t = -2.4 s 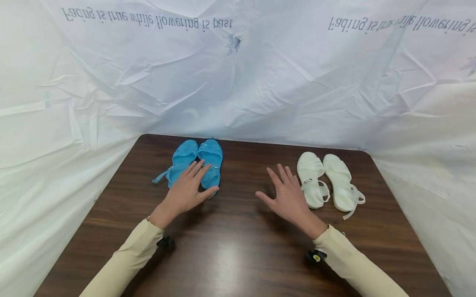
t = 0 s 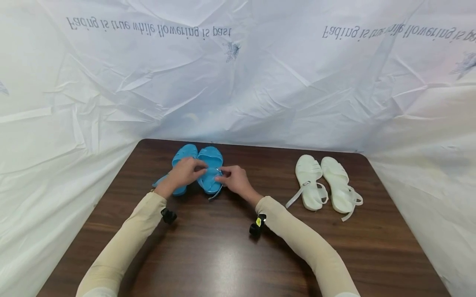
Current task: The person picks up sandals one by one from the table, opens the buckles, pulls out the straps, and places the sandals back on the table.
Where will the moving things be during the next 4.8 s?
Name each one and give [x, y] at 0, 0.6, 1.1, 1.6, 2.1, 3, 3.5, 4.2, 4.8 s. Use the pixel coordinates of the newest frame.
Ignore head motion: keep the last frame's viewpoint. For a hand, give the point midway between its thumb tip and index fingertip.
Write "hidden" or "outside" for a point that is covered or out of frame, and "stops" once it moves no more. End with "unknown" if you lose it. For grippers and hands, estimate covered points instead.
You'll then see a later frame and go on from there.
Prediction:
blue sandal: [211, 171] [223, 172] [242, 183] [255, 202] [257, 212] stops
left hand: [208, 170] [219, 170] [241, 184] [254, 203] [255, 214] [255, 220] [269, 221] [267, 228] [267, 228]
right hand: [216, 173] [230, 175] [252, 189] [266, 211] [266, 223] [266, 229] [273, 230] [269, 232] [268, 231]

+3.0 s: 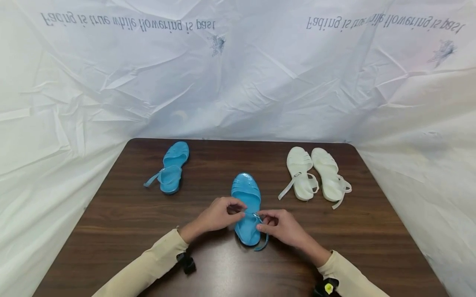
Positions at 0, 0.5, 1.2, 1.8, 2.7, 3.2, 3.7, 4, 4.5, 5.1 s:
left hand: [248, 214] [262, 214] [259, 221] stops

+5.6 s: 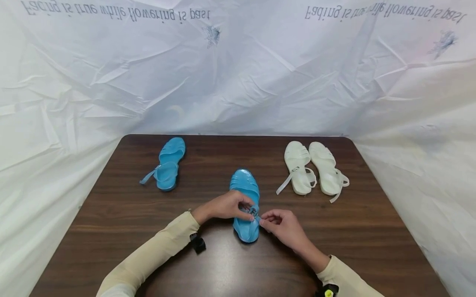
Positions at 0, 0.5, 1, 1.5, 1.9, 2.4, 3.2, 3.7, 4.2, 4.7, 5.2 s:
left hand: [256, 219] [256, 219] [256, 219] [253, 220] [253, 221] [251, 220] [249, 219] [250, 219] [253, 220] [252, 216] [262, 211]

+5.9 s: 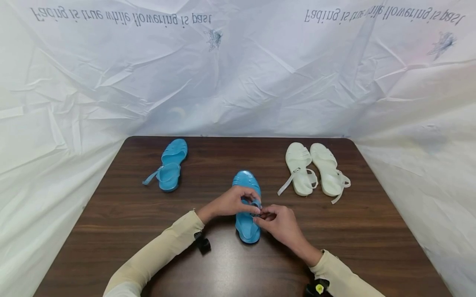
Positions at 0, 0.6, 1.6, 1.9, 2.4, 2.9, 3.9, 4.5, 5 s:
left hand: [262, 210] [261, 209] [260, 206] [261, 211] [260, 213] [260, 213] [258, 220] [258, 219] [257, 214]
right hand: [257, 219] [257, 219] [258, 219] [258, 219] [259, 219] [261, 223] [261, 221] [267, 213] [278, 235]

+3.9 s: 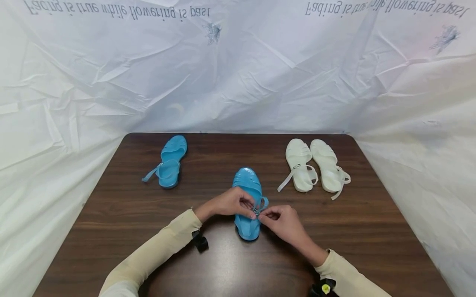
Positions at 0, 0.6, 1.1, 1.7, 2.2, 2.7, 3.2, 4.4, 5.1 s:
left hand: [258, 217] [258, 216] [257, 211] [252, 208] [252, 209] [249, 212] [247, 208] [252, 208] [248, 208]
right hand: [261, 218] [267, 210] [278, 232] [257, 212] [252, 213] [253, 215] [255, 215] stops

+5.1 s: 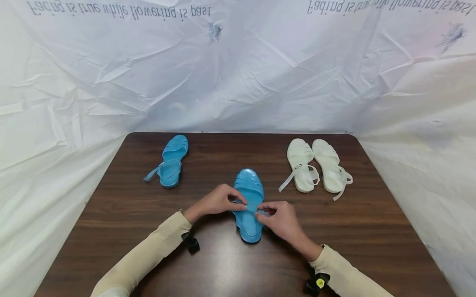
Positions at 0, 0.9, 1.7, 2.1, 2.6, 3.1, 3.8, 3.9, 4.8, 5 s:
left hand: [249, 209] [259, 208] [245, 207] [254, 207] [255, 214] [251, 204] [261, 200] [257, 199] [244, 216] [244, 216]
right hand: [258, 214] [258, 215] [259, 215] [259, 215] [259, 215] [260, 215] [268, 211] [271, 214] [261, 214] [259, 218]

